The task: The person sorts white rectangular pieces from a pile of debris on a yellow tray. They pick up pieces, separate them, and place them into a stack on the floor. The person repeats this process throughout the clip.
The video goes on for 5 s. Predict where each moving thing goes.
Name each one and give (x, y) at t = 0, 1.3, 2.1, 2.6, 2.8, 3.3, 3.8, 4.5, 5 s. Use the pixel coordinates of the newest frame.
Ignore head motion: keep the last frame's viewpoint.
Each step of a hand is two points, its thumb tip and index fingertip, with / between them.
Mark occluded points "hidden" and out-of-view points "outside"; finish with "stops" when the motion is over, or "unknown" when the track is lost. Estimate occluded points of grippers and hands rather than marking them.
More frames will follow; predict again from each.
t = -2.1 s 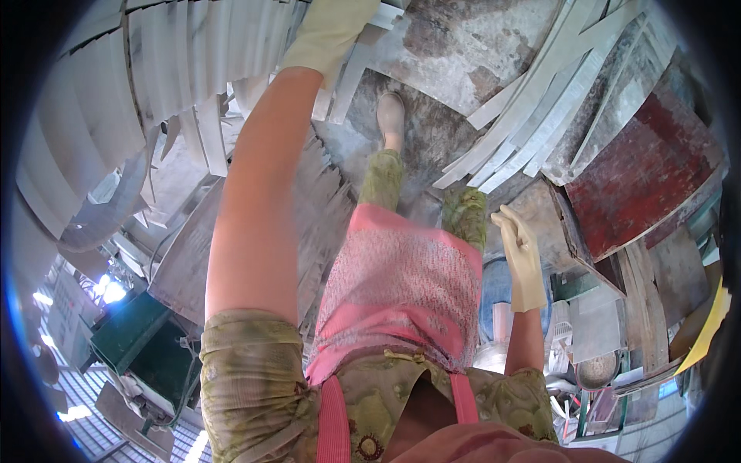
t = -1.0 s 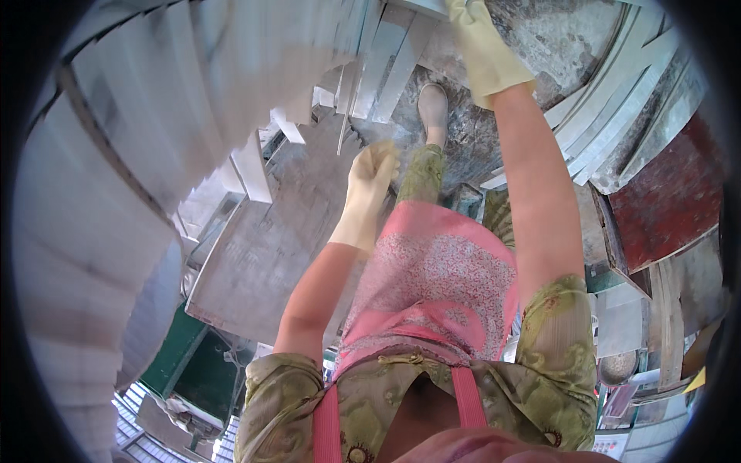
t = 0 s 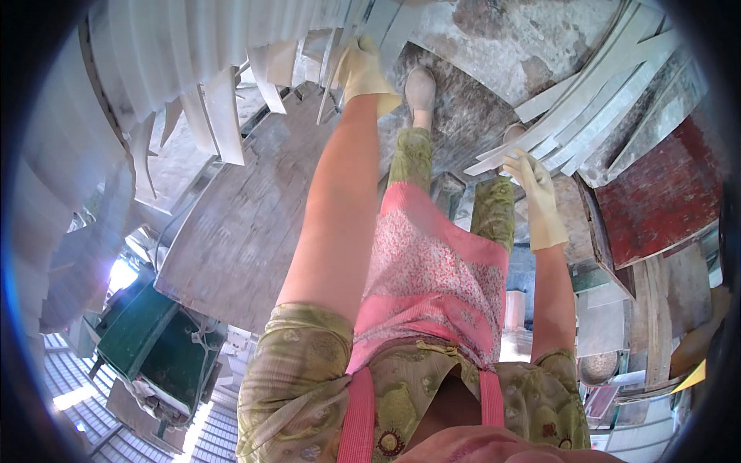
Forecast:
left hand: (365, 37)/(359, 45) (410, 34)/(402, 32) (391, 38)/(379, 27) (384, 50)/(365, 33) (382, 54)/(360, 33) (386, 149)/(380, 127) (449, 220)/(449, 204) (570, 382)/(572, 372) (610, 390)/(607, 386)
right hand: (522, 156)/(514, 150) outside (539, 156)/(540, 148) (542, 220)/(536, 211) (543, 223)/(538, 214) (557, 260)/(554, 248) (545, 296)/(547, 288) (550, 347)/(550, 338) (585, 377)/(587, 368)

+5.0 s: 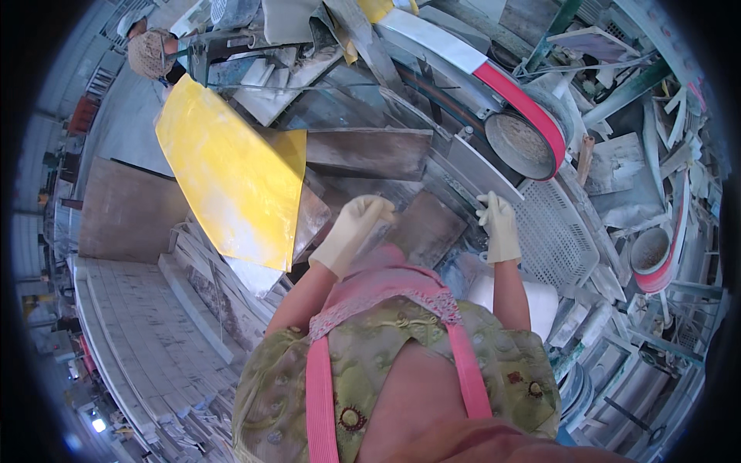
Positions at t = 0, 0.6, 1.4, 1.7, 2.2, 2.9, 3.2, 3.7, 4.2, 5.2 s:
white rectangular tile: (465, 56) (465, 56) (465, 56) (437, 35) (433, 36) (250, 219) (260, 229) (258, 240) (243, 241) (251, 243)
white rectangular tile: hidden hidden hidden hidden (412, 24) (412, 24) (412, 24) (428, 27) (439, 37) (458, 55)
left hand: (382, 202)/(390, 207) (348, 128)/(364, 150) (389, 124)/(402, 133) (380, 134)/(391, 143) (375, 156)/(385, 161) (237, 215)/(247, 220) (256, 219)/(252, 232) (244, 233)/(243, 239) (252, 226)/(251, 231) (250, 226)/(246, 230)
right hand: (493, 194)/(481, 200) (493, 91)/(493, 71) (462, 73)/(454, 52) (450, 71)/(435, 50) (446, 61)/(428, 40) (255, 235)/(247, 216) (282, 235)/(262, 216) (414, 38)/(412, 39) (390, 33)/(390, 20) (494, 98)/(469, 68)

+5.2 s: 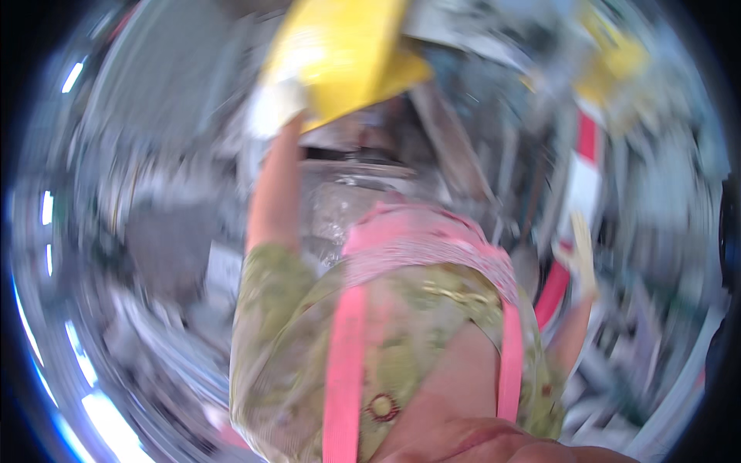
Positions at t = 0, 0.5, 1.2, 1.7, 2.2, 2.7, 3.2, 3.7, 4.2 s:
white rectangular tile: (286, 95) (291, 97) (295, 85) (307, 88) (307, 101) (301, 104) (295, 107) (306, 103) (304, 102)
white rectangular tile: (582, 191) (581, 180) (539, 141) (492, 106) (325, 81) (323, 86) (310, 91) (304, 88) (302, 87)
left hand: (302, 83)/(298, 81) (297, 74)/(300, 74) (307, 78)/(300, 81) (318, 75)/(318, 79) (297, 79)/(306, 83) (289, 82)/(299, 93) (290, 81)/(299, 96) (305, 83)/(301, 94) (303, 88)/(299, 91)
right hand: (554, 245)/(573, 209) (566, 224)/(583, 204) (531, 89)/(531, 71) (496, 114)/(496, 95) (308, 84)/(314, 75) (300, 96)/(309, 71) (303, 96)/(307, 72) (315, 122)/(326, 88) (293, 140)/(316, 107)

